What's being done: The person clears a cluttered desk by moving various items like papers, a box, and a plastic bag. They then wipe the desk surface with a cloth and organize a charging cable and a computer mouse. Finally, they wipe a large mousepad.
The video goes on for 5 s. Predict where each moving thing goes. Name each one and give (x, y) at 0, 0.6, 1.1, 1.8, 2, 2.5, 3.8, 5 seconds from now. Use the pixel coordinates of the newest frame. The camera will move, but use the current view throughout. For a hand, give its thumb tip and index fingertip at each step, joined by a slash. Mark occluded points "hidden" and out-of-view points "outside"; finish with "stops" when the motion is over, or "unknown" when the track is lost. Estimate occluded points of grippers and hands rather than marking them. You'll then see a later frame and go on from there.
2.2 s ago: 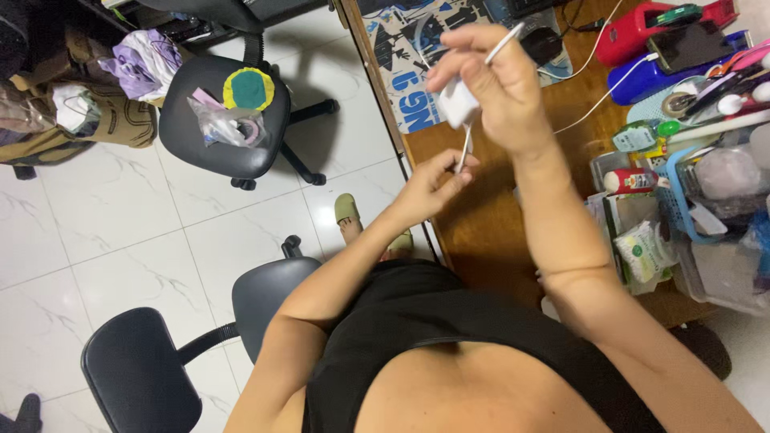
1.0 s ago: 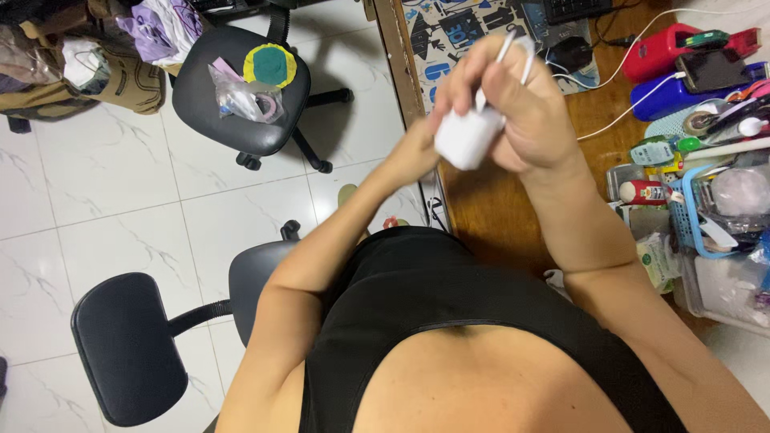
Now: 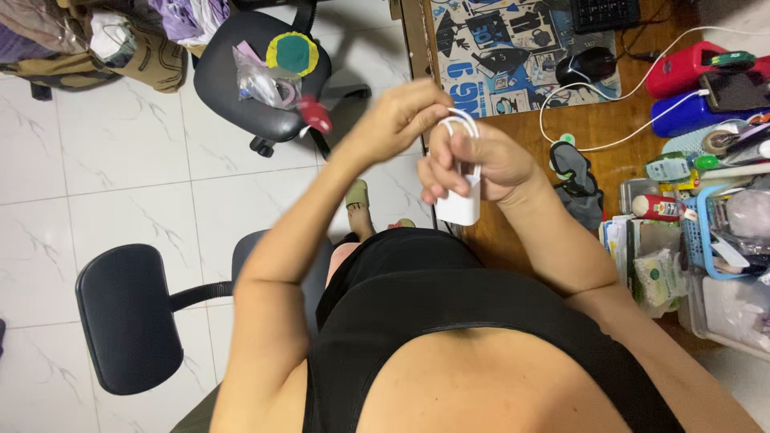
white charger with cable and red cable tie: (460, 192) (482, 102) (445, 201) (461, 103) (452, 117) (443, 131) (424, 138) (430, 119)
left hand: (445, 117)/(445, 111) (436, 155)/(440, 148) (437, 131)/(452, 121) (423, 110)/(449, 131) (383, 96)/(450, 126) (405, 132)/(433, 132) (428, 148)/(424, 148) (417, 128)/(417, 121)
right hand: (461, 137)/(448, 167) (439, 104)/(445, 102) (456, 145)/(436, 175) (427, 101)/(435, 89) (442, 101)/(434, 107) (428, 151)/(417, 138) (428, 167)/(421, 154) (421, 142)/(416, 121)

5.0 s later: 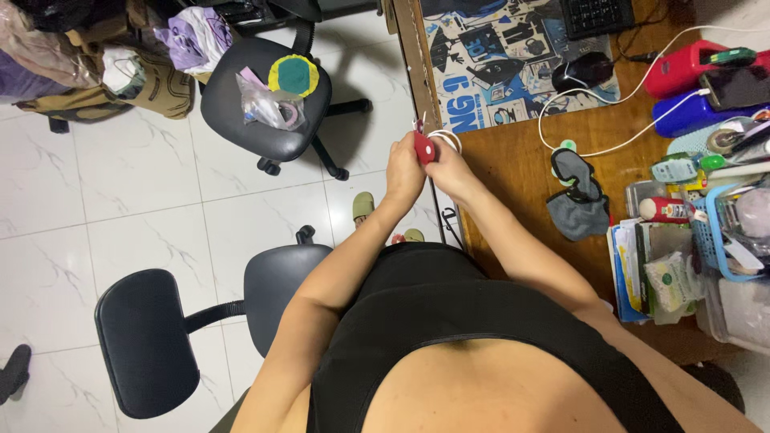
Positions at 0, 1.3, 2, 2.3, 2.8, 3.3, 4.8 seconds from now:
white charger with cable and red cable tie: (432, 144) (429, 176) (435, 182) (435, 186) (438, 199) (446, 207) (418, 243)
left hand: (420, 154)/(420, 146) (437, 169)/(445, 161) (442, 176)/(455, 168) (440, 173)/(455, 174) (442, 175)/(467, 174) (450, 179)/(470, 178) (411, 214)/(418, 222)
right hand: (425, 168)/(419, 146) (444, 136)/(445, 128) (454, 153)/(408, 98) (447, 152)/(426, 137) (475, 174)/(455, 166) (481, 173)/(468, 170) (436, 228)/(430, 216)

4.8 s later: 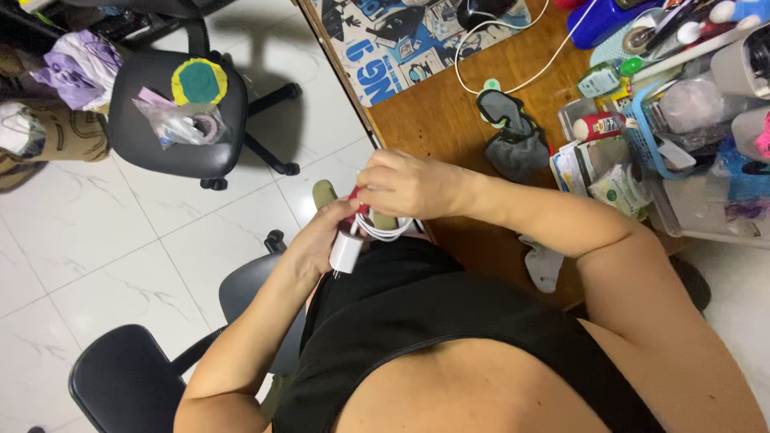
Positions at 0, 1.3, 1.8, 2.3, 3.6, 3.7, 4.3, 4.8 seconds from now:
white charger with cable and red cable tie: (359, 229) (519, 224) (556, 192) (517, 181) stops
gray cloth with black trim and green lining: (514, 138) (517, 130) (577, 76) (541, 87) (429, 97) (412, 103) (367, 97) (394, 69)
white cable with mint green cable tie: (491, 89) (491, 89) (491, 89) (533, 61) (653, 94) (616, 120) (572, 116) (572, 116)
left hand: (356, 200)/(366, 206) (509, 229)/(515, 216) (529, 211)/(534, 184) (486, 123)/(485, 84) (610, 149)/(620, 119) (567, 159)/(576, 145) (352, 90)/(356, 89) (359, 85)/(343, 84)
right hand: (374, 208)/(364, 198) (507, 137)/(517, 115) (559, 85)/(587, 58) (521, 114)/(531, 89) (427, 132)/(426, 110) (420, 124)/(416, 104) (388, 127)/(372, 100) (405, 92)/(403, 93)

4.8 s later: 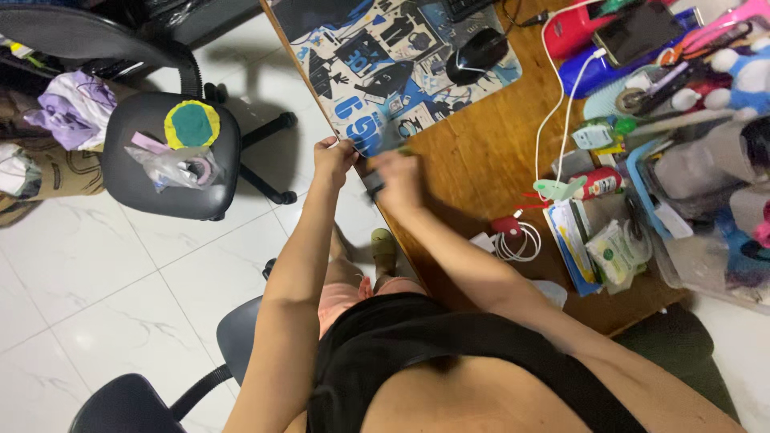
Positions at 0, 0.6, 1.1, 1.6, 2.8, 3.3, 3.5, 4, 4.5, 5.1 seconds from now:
gray cloth with black trim and green lining: (385, 154) (402, 154) (428, 161) (425, 195) (425, 195) (409, 167) (516, 86) (359, 133) (338, 155) (394, 135)
black computer mouse: (476, 55) (476, 55) (476, 55) (476, 55) (558, 104) (562, 116) stops
large blue and black patterned mousepad: (385, 58) (384, 75) (393, 72) (392, 49) (392, 31) (382, 29) (372, 23) (377, 27) (377, 31) (389, 59)
left hand: (350, 140)/(334, 138) (347, 129)/(352, 121) (360, 105)/(355, 105) (361, 168)/(368, 156) (400, 150)/(398, 145) (366, 87)/(361, 83) (350, 72)/(345, 67) (351, 49)/(347, 47) (382, 68)/(382, 63) (369, 127)/(368, 118)
right hand: (397, 154)/(395, 155) (405, 178)/(413, 147) (426, 181)/(429, 169) (454, 171)/(459, 135) (537, 126)/(575, 95) (421, 182)/(418, 174) (504, 99)/(521, 88) (364, 151)/(364, 130) (352, 170)/(349, 159) (407, 97)/(407, 94)

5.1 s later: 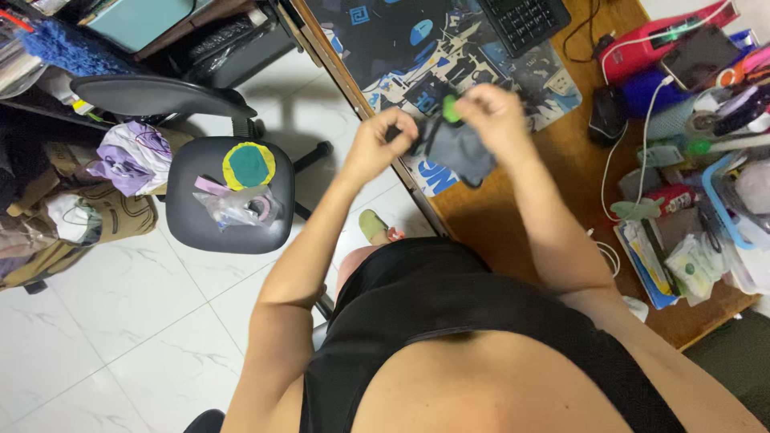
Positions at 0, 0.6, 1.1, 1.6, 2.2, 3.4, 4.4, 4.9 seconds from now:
gray cloth with black trim and green lining: (455, 144) (469, 97) (467, 104) (506, 73) (456, 144) (478, 59) (454, 145) (528, 105)
black keyboard: (525, 22) (525, 22) (525, 22) (525, 22) (525, 22) (525, 22) outside outside
left hand: (419, 138)/(418, 130) (464, 92)/(455, 66) (477, 75)/(471, 53) (446, 107)/(436, 92) (395, 139)/(379, 131) (406, 182)/(400, 179) (491, 21)/(484, 24) outside/(480, 3)
right hand: (457, 108)/(455, 105) (517, 42)/(515, 45) (497, 74)/(481, 60) (554, 89)/(542, 75) (438, 165)/(442, 133) (453, 74)/(456, 50) (462, 133)/(455, 117) (563, 28)/(567, 22)

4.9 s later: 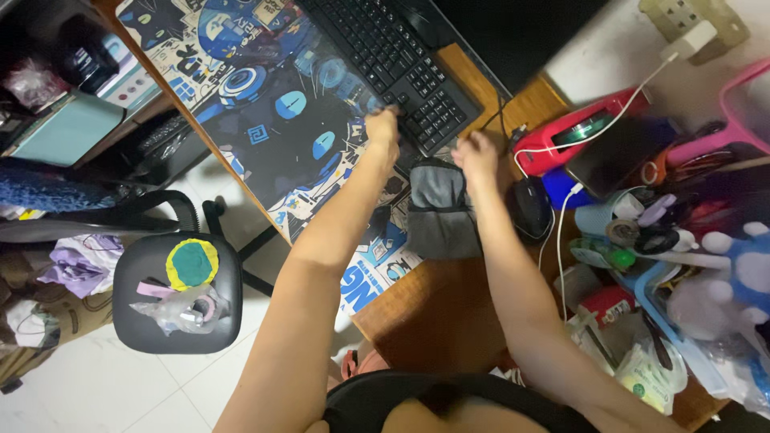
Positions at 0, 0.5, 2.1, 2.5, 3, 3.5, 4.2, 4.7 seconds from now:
gray cloth with black trim and green lining: (440, 210) (440, 210) (313, 159) (394, 167) (299, 198) (257, 150) (220, 126) (265, 47)
black keyboard: (391, 66) (424, 61) (487, 56) stops
left hand: (395, 107)/(387, 108) (401, 90)/(393, 74) (310, 274)/(293, 271) (305, 275)/(303, 274) (291, 253)/(280, 246) (249, 200)/(239, 187) (233, 157)/(202, 145) (232, 155)/(210, 141)
right hand: (458, 141)/(463, 132) (475, 105)/(478, 100) (304, 186)/(298, 172) (351, 196)/(343, 176) (290, 200)/(281, 184) (252, 171)/(237, 157) (229, 123)/(211, 108) (250, 62)/(243, 50)

